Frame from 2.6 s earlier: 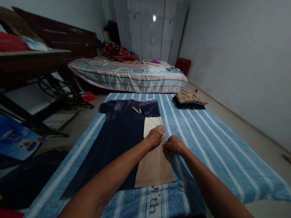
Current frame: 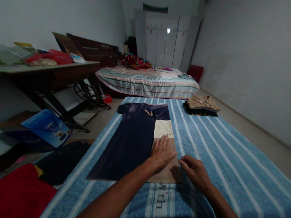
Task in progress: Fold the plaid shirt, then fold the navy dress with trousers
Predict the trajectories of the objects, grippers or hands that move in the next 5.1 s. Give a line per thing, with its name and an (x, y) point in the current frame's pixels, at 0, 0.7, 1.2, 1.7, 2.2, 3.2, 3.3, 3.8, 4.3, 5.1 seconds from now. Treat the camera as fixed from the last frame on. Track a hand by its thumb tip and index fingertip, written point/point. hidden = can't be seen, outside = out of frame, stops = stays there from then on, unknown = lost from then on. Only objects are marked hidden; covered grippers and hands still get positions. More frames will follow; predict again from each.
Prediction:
navy T-shirt with cream and tan panels: (142, 138) (138, 135) (140, 131) (145, 120) (148, 121) (144, 116) (145, 115) (144, 117) (144, 118) (141, 118)
left hand: (176, 153)/(170, 140) (166, 154)/(162, 141) (163, 140)/(161, 133) unknown
right hand: (179, 160)/(180, 167) (163, 141)/(162, 137) (165, 131)/(163, 127) (155, 133)/(157, 126) (154, 133)/(156, 126) (154, 133)/(156, 127) (154, 133)/(155, 127) (153, 134)/(155, 128) (152, 135)/(155, 128) (153, 136)/(154, 129)

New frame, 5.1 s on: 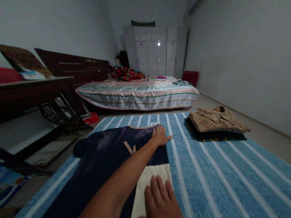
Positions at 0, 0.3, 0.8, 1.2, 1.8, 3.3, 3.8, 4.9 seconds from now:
navy T-shirt with cream and tan panels: (118, 165) (119, 164) (119, 171) (118, 173) (115, 179) (110, 188) (120, 185) (114, 178)
left hand: (173, 135)/(164, 128) (173, 135)/(165, 128) (178, 152)/(168, 139) (183, 167)/(174, 149) (187, 170)/(178, 151) (136, 173)/(143, 162) (134, 155)/(143, 147) (146, 168)/(147, 166)
right hand: (140, 217)/(144, 188) outside/(144, 189) (138, 217)/(144, 190) (138, 217)/(145, 187) outside/(143, 188) (148, 160)/(148, 163) (151, 157)/(149, 156) (151, 153)/(150, 148)

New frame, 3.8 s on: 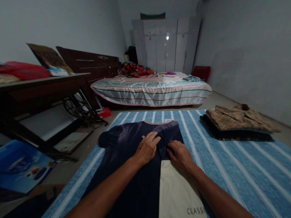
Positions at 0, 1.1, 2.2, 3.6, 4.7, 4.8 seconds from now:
navy T-shirt with cream and tan panels: (143, 173) (138, 165) (141, 167) (144, 171) (142, 180) (142, 180)
left hand: (154, 146)/(161, 140) (167, 159)/(167, 157) (144, 137)/(144, 135) (166, 143)/(164, 136) (154, 158)/(158, 154) (153, 158)/(158, 154)
right hand: (170, 149)/(168, 149) (170, 146)/(168, 141) (168, 151)/(166, 147) stops

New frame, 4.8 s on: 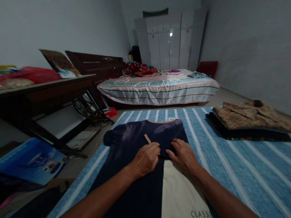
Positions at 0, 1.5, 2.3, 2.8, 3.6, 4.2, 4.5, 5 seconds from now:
navy T-shirt with cream and tan panels: (145, 179) (145, 176) (145, 172) (145, 171) (145, 170) (145, 168) stops
left hand: (156, 157)/(161, 153) (156, 152)/(161, 149) (153, 149)/(160, 145) (156, 149)/(159, 146) (153, 144)/(157, 143) (152, 142)/(155, 141) (151, 137)/(151, 138) (146, 137)/(149, 136)

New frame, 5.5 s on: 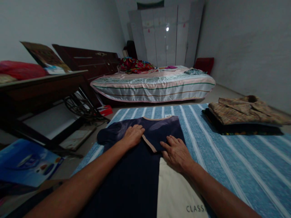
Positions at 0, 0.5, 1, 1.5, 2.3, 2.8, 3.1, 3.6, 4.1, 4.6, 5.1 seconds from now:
navy T-shirt with cream and tan panels: (141, 165) (142, 168) (142, 167) (142, 167) (143, 167) (143, 168) (142, 168) (143, 171) stops
left hand: (140, 134)/(144, 133) (167, 134)/(167, 128) (167, 135)/(165, 127) (168, 135)/(165, 127) (171, 131)/(167, 125) (171, 129)/(167, 123) (164, 134)/(156, 127) (164, 143)/(158, 134) (161, 143)/(150, 132) (161, 149)/(151, 137) (158, 150)/(146, 137)
right hand: (163, 151)/(160, 142) (161, 153)/(159, 145) (163, 147)/(162, 141) (166, 145)/(164, 147) (166, 150)/(164, 144) (166, 149)/(164, 145) (166, 150)/(165, 146) (166, 150)/(164, 144) stops

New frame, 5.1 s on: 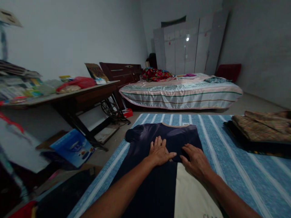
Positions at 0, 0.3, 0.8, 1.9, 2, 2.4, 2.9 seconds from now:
navy T-shirt with cream and tan panels: (159, 173) (167, 176) stops
left hand: (176, 154)/(165, 140) (159, 181)/(155, 163) outside outside outside outside outside

